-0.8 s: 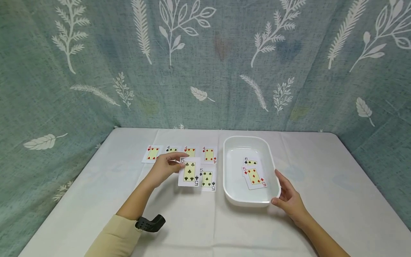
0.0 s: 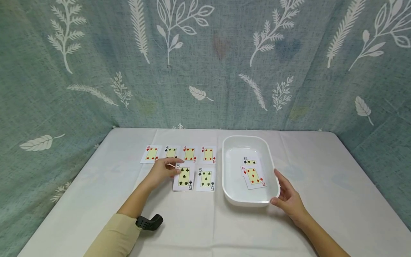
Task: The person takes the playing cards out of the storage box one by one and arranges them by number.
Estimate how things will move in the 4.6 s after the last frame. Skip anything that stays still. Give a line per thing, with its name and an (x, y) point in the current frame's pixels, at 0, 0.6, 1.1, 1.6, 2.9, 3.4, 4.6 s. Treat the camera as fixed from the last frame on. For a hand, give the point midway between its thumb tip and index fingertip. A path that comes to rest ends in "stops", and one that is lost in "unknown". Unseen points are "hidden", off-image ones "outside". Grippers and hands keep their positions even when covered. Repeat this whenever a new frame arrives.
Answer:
left hand: (175, 166) (177, 167) (178, 168) (176, 168) (204, 155) (227, 154) (243, 171)

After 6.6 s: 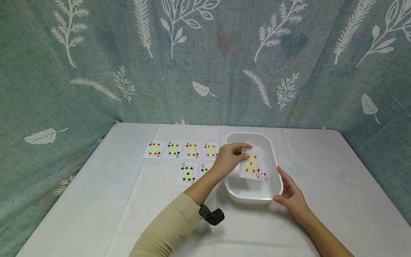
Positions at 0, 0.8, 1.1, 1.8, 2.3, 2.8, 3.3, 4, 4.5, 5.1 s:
five of diamonds playing card: (251, 163) (223, 167) (211, 167) (185, 170) (166, 172) stops
left hand: (243, 151) (215, 154) (203, 155) (176, 158) (159, 160) (158, 159) (159, 162) (160, 162) (159, 164) (165, 153)

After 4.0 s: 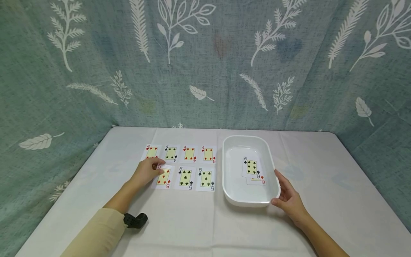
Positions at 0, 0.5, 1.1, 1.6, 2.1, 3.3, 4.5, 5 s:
six of spades playing card: (251, 167) (251, 167) (251, 167) (251, 167) (251, 167) (251, 167) (252, 177) (251, 178)
left hand: (157, 166) (157, 167) (162, 157) (179, 144) (204, 138) (245, 156) (240, 172) (239, 173)

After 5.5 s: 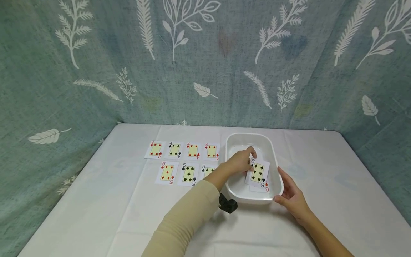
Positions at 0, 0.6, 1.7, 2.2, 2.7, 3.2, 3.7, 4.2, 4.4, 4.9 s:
six of spades playing card: (258, 173) (259, 167) (242, 164) (223, 167) (206, 183) (205, 198) (208, 201) stops
left hand: (246, 164) (248, 156) (228, 153) (209, 157) (191, 172) (190, 188) (193, 193) stops

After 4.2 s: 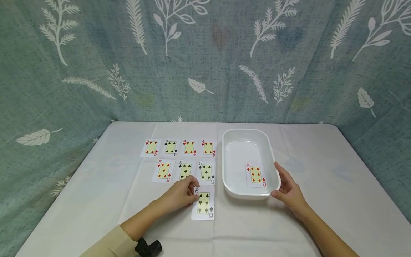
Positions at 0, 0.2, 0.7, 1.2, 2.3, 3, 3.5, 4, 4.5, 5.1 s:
six of diamonds playing card: (256, 175) (256, 175) (256, 175) (256, 175) (256, 175) (256, 175) (256, 175) (255, 175) (257, 170) (257, 158)
left hand: (191, 193) (192, 193) (191, 193) (194, 181) (233, 151) (245, 152) (248, 162) (245, 168) (246, 163) (250, 148)

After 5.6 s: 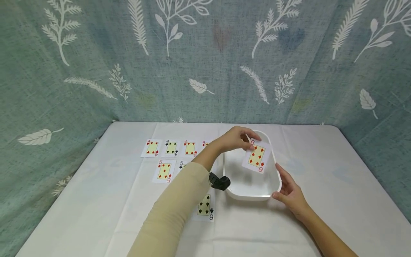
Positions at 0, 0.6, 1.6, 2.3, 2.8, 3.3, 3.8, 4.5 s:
six of diamonds playing card: (257, 156) (250, 164) (221, 173) (191, 189) (176, 201) (178, 203) stops
left hand: (250, 145) (242, 151) (211, 160) (181, 176) (167, 188) (170, 191) (172, 193) (171, 194)

